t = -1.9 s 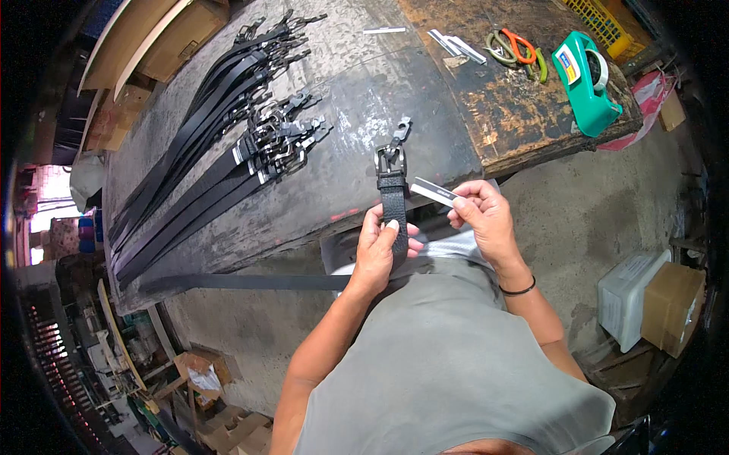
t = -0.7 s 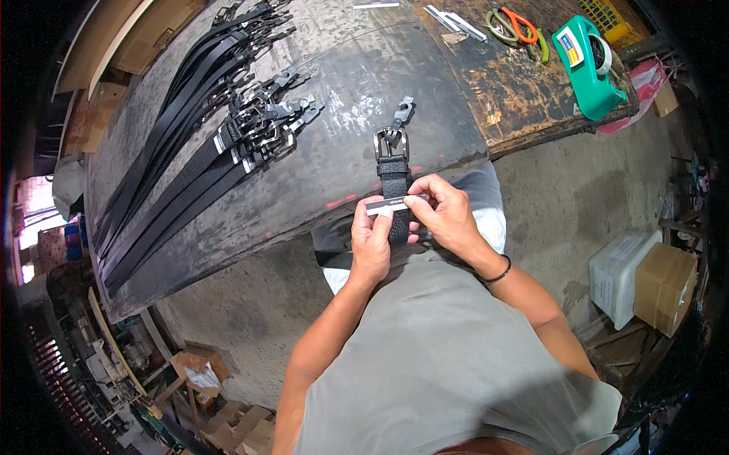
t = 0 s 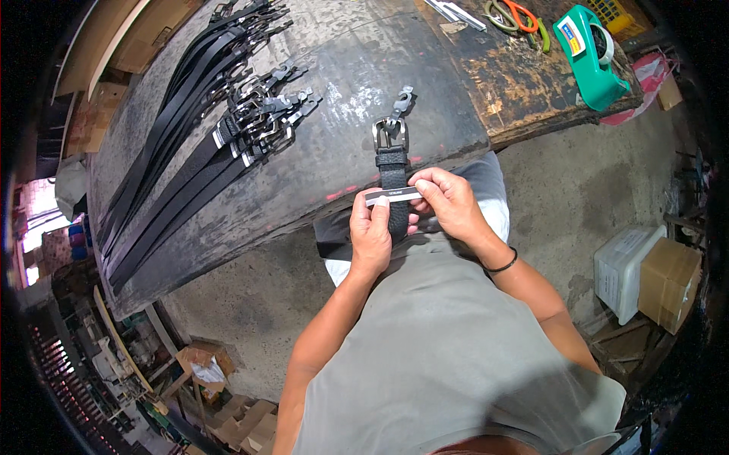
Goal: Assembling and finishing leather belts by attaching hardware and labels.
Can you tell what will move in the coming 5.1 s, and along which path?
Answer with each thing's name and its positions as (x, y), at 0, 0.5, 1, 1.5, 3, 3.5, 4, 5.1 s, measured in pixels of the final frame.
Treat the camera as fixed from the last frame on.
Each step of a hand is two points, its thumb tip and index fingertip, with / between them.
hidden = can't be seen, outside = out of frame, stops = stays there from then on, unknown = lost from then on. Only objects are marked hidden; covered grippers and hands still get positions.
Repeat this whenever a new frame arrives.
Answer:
right hand: (419, 183)/(412, 184) (426, 183)/(423, 187) (445, 177)/(455, 196) (410, 192)/(405, 192) (410, 190)/(405, 190) (410, 189)/(405, 190) (406, 191)/(403, 191) (405, 192)/(403, 190)

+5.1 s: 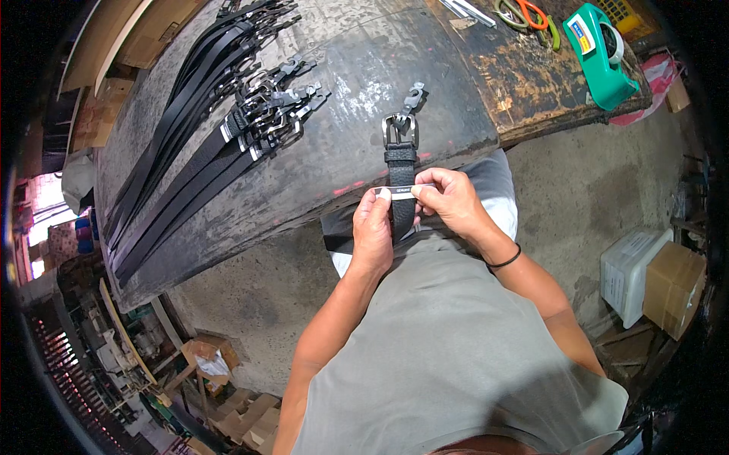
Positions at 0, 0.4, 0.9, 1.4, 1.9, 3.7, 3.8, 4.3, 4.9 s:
black leather belt with metal buckle: (402, 180) (402, 180) (402, 179) (400, 180) (426, 178) (416, 174) stops
black and white paper label: (402, 192) (402, 193) (404, 192) (403, 192) (412, 198) (406, 184) (407, 183) (414, 181) (416, 186)
left hand: (385, 189)/(397, 190) (386, 189)/(402, 191) (391, 188)/(402, 192) (391, 188)/(398, 190) (397, 181)/(415, 185) (402, 185)/(408, 187) (403, 184)/(408, 187) (403, 178)/(407, 181) (404, 185)/(407, 186)
right hand: (413, 188)/(412, 186) (413, 188)/(412, 188) (414, 186)/(412, 189) (411, 188)/(410, 190) (411, 206)/(396, 154) (409, 182)/(414, 179) (409, 183)/(413, 178) (423, 180)/(420, 181) (426, 182)/(426, 187)

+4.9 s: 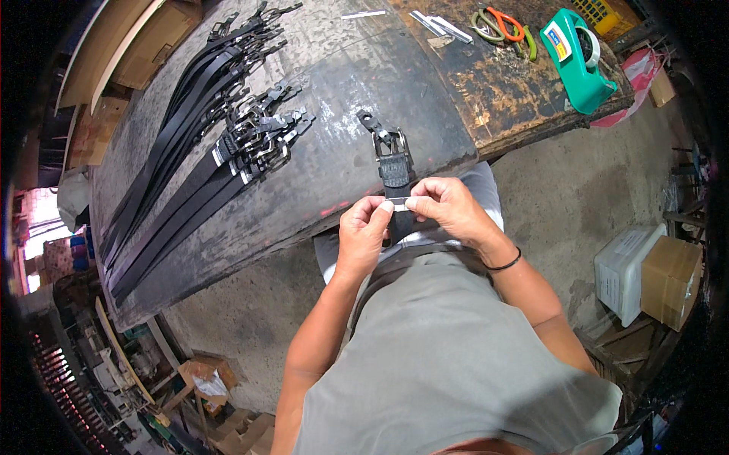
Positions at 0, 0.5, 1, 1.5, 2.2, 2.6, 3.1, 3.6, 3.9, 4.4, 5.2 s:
black leather belt with metal buckle: (399, 192) (396, 198) (395, 192) (393, 191) (391, 190) (392, 189) (391, 190) (389, 191) (388, 190) (387, 192) (382, 194)
black and white paper label: (400, 204) (398, 209) (397, 203) (396, 202) (395, 201) (395, 200) (395, 200) (393, 201) (390, 202) (386, 203) (384, 204)
right hand: (408, 199)/(409, 204) (409, 208)/(418, 206) (408, 201)/(411, 207) (406, 200)/(407, 205) (406, 198)/(409, 202) (405, 197)/(411, 199) (405, 197)/(411, 202) (403, 199)/(407, 203) (399, 200)/(407, 205) (397, 198)/(401, 205) (453, 176)/(448, 182)

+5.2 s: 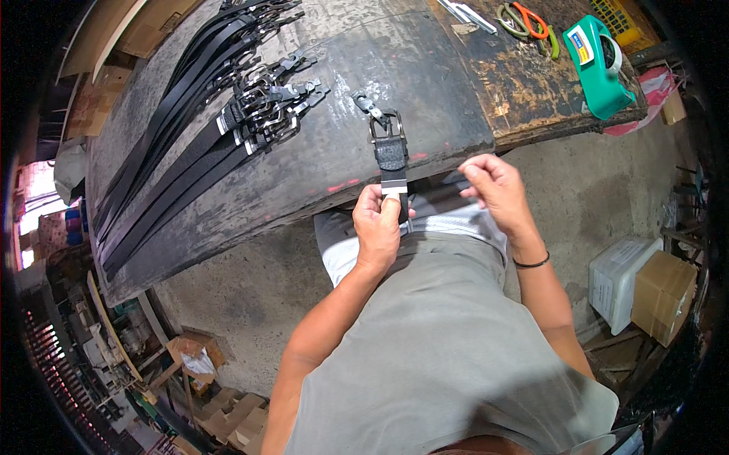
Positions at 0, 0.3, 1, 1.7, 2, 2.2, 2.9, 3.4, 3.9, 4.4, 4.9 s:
black leather belt with metal buckle: (393, 176) (388, 176) (375, 177) stops
black and white paper label: (394, 187) (390, 189) (375, 188) stops
piece of clear tape: hidden hidden (614, 74) (618, 94) (618, 96) (618, 97) (622, 110) (507, 196) (501, 200) (507, 219) (507, 218)
left hand: (395, 189)/(395, 192) (390, 191)/(389, 185) (374, 189)/(372, 192) (372, 191)/(370, 193) (373, 192)/(371, 193) (373, 191)/(372, 192) stops
right hand: (467, 164)/(461, 170) (596, 138)/(588, 141) (614, 72)/(615, 81) (619, 98)/(624, 94) (619, 99)/(623, 95) (624, 101)/(624, 97) (616, 122)/(628, 103) (498, 213)/(494, 191) (495, 211)/(502, 190) (507, 209)/(506, 212) (505, 211)/(506, 210)

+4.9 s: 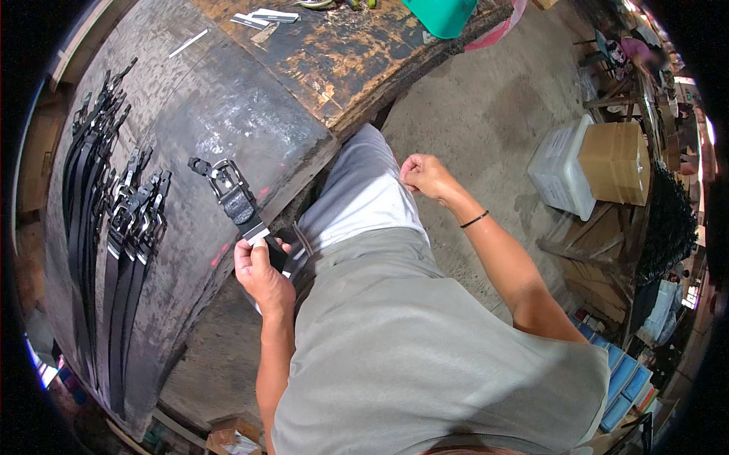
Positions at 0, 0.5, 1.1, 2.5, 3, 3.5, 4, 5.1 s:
black leather belt with metal buckle: (249, 224) (258, 217) (265, 210) stops
black and white paper label: (256, 233) (264, 227) stops
piece of clear tape: (406, 183) (388, 178) (269, 221) stops
left hand: (256, 237)/(256, 236) (265, 230)/(263, 229) (272, 222)/(275, 220) stops
right hand: (401, 178)/(401, 177) (382, 167)/(386, 164) (271, 215)/(277, 212) (274, 212)/(281, 211) (276, 212)/(283, 210) (276, 212)/(283, 209) (276, 210)/(285, 200) (269, 215)/(273, 203)

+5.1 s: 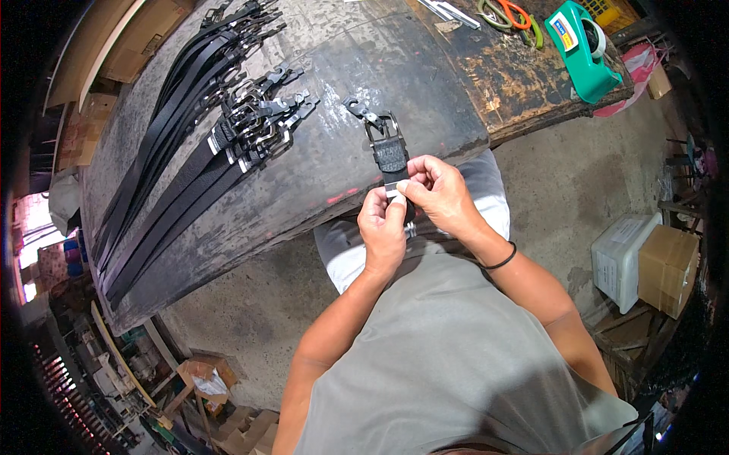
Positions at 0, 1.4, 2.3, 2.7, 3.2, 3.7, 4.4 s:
right hand: (400, 182)/(404, 174) (408, 190)/(414, 190) (404, 179)/(401, 188) (408, 183)/(404, 189) (410, 186)/(405, 185) (411, 193)/(412, 176) (410, 187)/(414, 172)

